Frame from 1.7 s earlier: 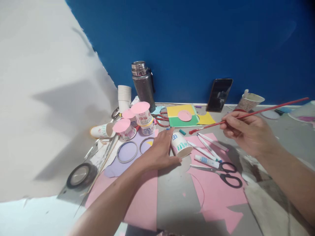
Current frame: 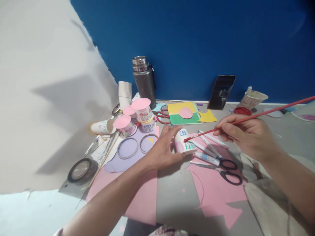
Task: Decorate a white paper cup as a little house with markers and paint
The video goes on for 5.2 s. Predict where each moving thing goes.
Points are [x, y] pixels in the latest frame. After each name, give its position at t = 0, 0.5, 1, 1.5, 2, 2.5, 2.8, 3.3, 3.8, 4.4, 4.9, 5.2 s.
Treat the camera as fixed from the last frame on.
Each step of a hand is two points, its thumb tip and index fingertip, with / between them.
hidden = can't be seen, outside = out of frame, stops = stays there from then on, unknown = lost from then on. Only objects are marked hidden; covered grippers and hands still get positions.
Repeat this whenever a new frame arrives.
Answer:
long red paintbrush: [250, 117] [250, 117] [252, 117] [254, 115] [259, 114] [256, 114] [256, 114] [256, 114] [255, 115] [261, 111] stops
left hand: [196, 154]/[185, 127] [192, 155]/[184, 127] [192, 157]/[186, 128] [195, 157]/[187, 129] [194, 156]/[186, 128] [196, 158]/[188, 127] [193, 157]/[187, 128] [194, 158]/[188, 128] [192, 159]/[189, 130] [193, 158]/[187, 129] [191, 157]/[185, 128] [187, 156]/[185, 128]
right hand: [221, 124]/[218, 129] [223, 122]/[219, 127] [222, 123]/[218, 127] [220, 124]/[216, 129] [231, 117]/[225, 123] [227, 121]/[223, 126] [227, 120]/[222, 125] [227, 120]/[223, 125] [223, 123]/[219, 128] [235, 115]/[229, 120] [234, 118]/[227, 122] [234, 118]/[227, 122]

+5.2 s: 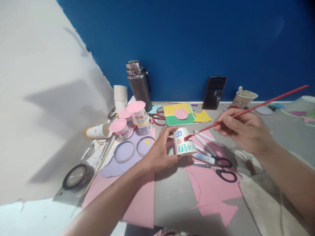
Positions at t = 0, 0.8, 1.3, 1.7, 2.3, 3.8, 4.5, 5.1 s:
long red paintbrush: [247, 111] [248, 111] [248, 111] [250, 109] [250, 110] [257, 108] [257, 108] [263, 107]
right hand: [223, 118]/[218, 122] [223, 117]/[218, 123] [223, 118]/[218, 123] [224, 116]/[218, 122] [225, 117]/[219, 122] [226, 115]/[220, 122] [226, 116]/[221, 122] [237, 110]/[228, 116]

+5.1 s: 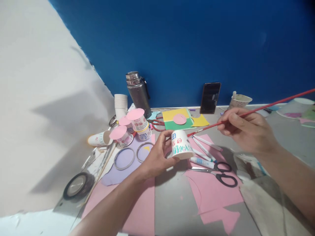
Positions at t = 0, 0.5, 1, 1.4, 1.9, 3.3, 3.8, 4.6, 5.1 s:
long red paintbrush: [251, 112] [250, 114] [246, 116] [246, 114] [248, 113] stops
left hand: [182, 160]/[177, 135] [183, 160]/[173, 134] [183, 160]/[175, 134] [184, 161]/[175, 134] [186, 162]/[176, 135] [187, 164]/[178, 135] [188, 165]/[179, 136] [187, 164]/[178, 135] [185, 164]/[177, 135]
right hand: [228, 116]/[222, 121] [225, 119]/[222, 123] [222, 121]/[217, 127] [224, 120]/[218, 125] [224, 119]/[220, 125] [227, 117]/[225, 125] [228, 117]/[224, 124] [228, 117]/[224, 124] [227, 119]/[222, 126]

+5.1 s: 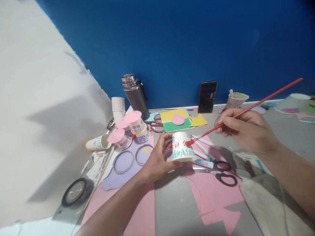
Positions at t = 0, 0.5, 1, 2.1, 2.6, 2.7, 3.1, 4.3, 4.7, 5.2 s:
long red paintbrush: [244, 111] [244, 111] [247, 110] [248, 110] [220, 150] [213, 155] [211, 156] [241, 120] [241, 121] [243, 118]
left hand: [184, 165]/[175, 136] [184, 166]/[176, 136] [184, 165]/[175, 136] [185, 165]/[175, 136] [188, 167]/[174, 136] [189, 168]/[175, 136] [187, 166]/[177, 133] stops
right hand: [222, 119]/[219, 126] [222, 117]/[219, 124] [223, 116]/[220, 124] [223, 116]/[219, 122] [196, 157]/[189, 126] [193, 162]/[185, 130] [192, 161]/[182, 136] [220, 125]/[213, 134] [217, 126]/[211, 136] [215, 126]/[211, 137]

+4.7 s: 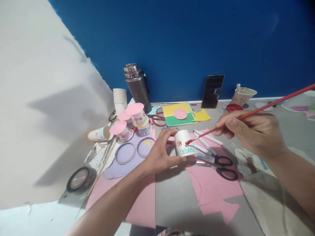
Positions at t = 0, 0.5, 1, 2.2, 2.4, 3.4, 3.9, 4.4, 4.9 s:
long red paintbrush: [251, 114] [253, 111] [254, 111] [256, 106] [256, 107] [259, 104] stops
right hand: [223, 120]/[216, 130] [222, 120]/[216, 131] [220, 122]/[215, 133] [221, 120]/[216, 131] [220, 121]/[215, 132] [216, 123]/[213, 133] [220, 119]/[216, 130] [223, 118]/[217, 129] [220, 121]/[214, 132]

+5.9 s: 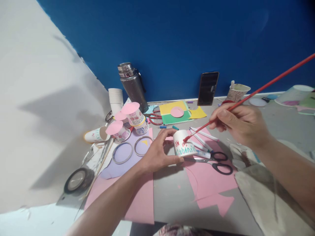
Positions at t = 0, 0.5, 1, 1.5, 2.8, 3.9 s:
right hand: [215, 113]/[210, 124] [215, 112]/[211, 123] [215, 113]/[210, 124] [221, 106]/[215, 116] [220, 108]/[213, 119] [218, 108]/[210, 119]

